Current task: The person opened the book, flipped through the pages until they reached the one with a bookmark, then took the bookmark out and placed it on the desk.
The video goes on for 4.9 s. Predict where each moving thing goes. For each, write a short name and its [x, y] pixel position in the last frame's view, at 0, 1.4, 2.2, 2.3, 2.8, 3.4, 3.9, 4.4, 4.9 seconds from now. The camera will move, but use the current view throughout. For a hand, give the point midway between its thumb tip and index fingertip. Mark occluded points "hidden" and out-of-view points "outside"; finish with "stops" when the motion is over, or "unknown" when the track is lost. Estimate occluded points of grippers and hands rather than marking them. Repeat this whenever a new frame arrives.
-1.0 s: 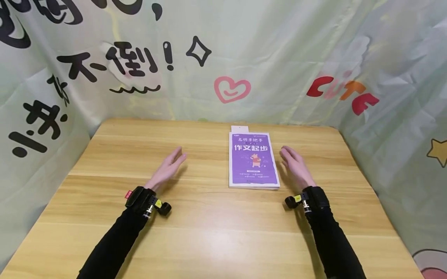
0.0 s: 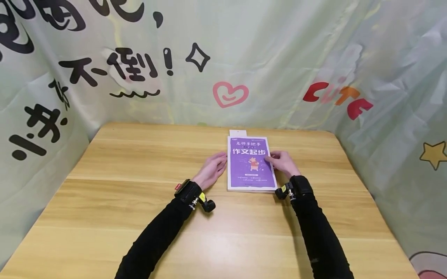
purple paperback book: [251, 164] [240, 173] [227, 185] [226, 186] stops
left hand: [229, 156] [219, 168] [205, 180] [204, 181] [203, 183] [219, 207] [226, 211] stops
right hand: [271, 156] [261, 170] [252, 180] [251, 182] [249, 183] [249, 183] [249, 183] [248, 187] [241, 216]

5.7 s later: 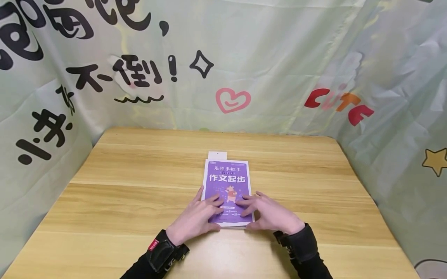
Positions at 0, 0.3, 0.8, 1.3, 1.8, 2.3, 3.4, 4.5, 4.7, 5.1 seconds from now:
purple paperback book: [228, 193] [228, 193] [228, 193] [228, 193] [226, 193] [223, 192] [205, 190] stops
left hand: [227, 221] [227, 221] [230, 220] [231, 215] [225, 204] [211, 202] [211, 208] [219, 218] stops
right hand: [247, 225] [251, 224] [251, 213] [244, 199] [227, 199] [209, 206] [225, 219] [244, 222] [246, 219] [246, 212]

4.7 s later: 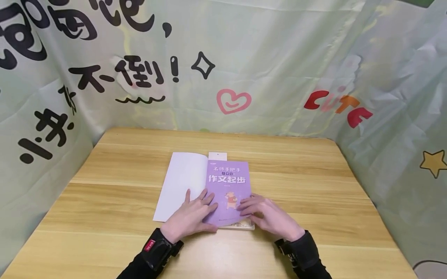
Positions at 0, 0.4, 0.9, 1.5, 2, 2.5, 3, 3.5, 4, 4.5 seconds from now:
left hand: [220, 219] [221, 219] [224, 213] [220, 206] [210, 190] [202, 177] [187, 171] [182, 183] [208, 196] [213, 202]
right hand: [247, 219] [247, 212] [249, 197] [247, 189] [236, 187] [215, 194] [204, 209] [205, 216] [228, 217] [235, 219]

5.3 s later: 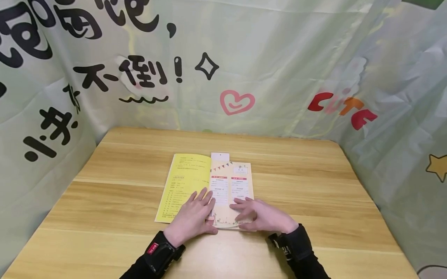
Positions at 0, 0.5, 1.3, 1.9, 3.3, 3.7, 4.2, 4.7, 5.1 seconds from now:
left hand: [219, 217] [220, 218] [221, 219] [219, 221] [200, 180] [196, 181] [193, 197] [211, 201] [208, 202]
right hand: [241, 227] [245, 223] [248, 206] [247, 193] [215, 198] [207, 209] [209, 219] [228, 221] [233, 224]

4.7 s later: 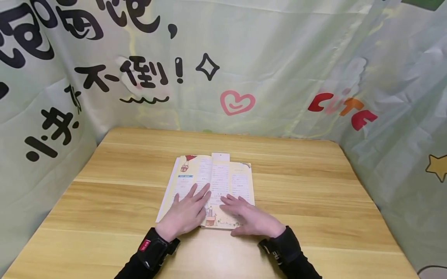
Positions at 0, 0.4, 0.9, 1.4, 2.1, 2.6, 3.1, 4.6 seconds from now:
left hand: [211, 201] [209, 202] [216, 208] [220, 217] [222, 219] [223, 222] [223, 220] [225, 199]
right hand: [229, 221] [234, 224] [238, 227] [240, 228] [247, 224] [248, 218] [248, 207] [221, 190]

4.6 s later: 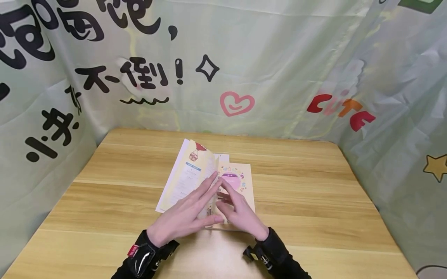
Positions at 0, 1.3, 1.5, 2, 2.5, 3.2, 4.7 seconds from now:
left hand: [225, 199] [204, 201] [208, 202] [218, 216] [216, 219] [218, 220] [220, 220]
right hand: [221, 191] [211, 215] [218, 218] [228, 222] [231, 224] [238, 228] [248, 197]

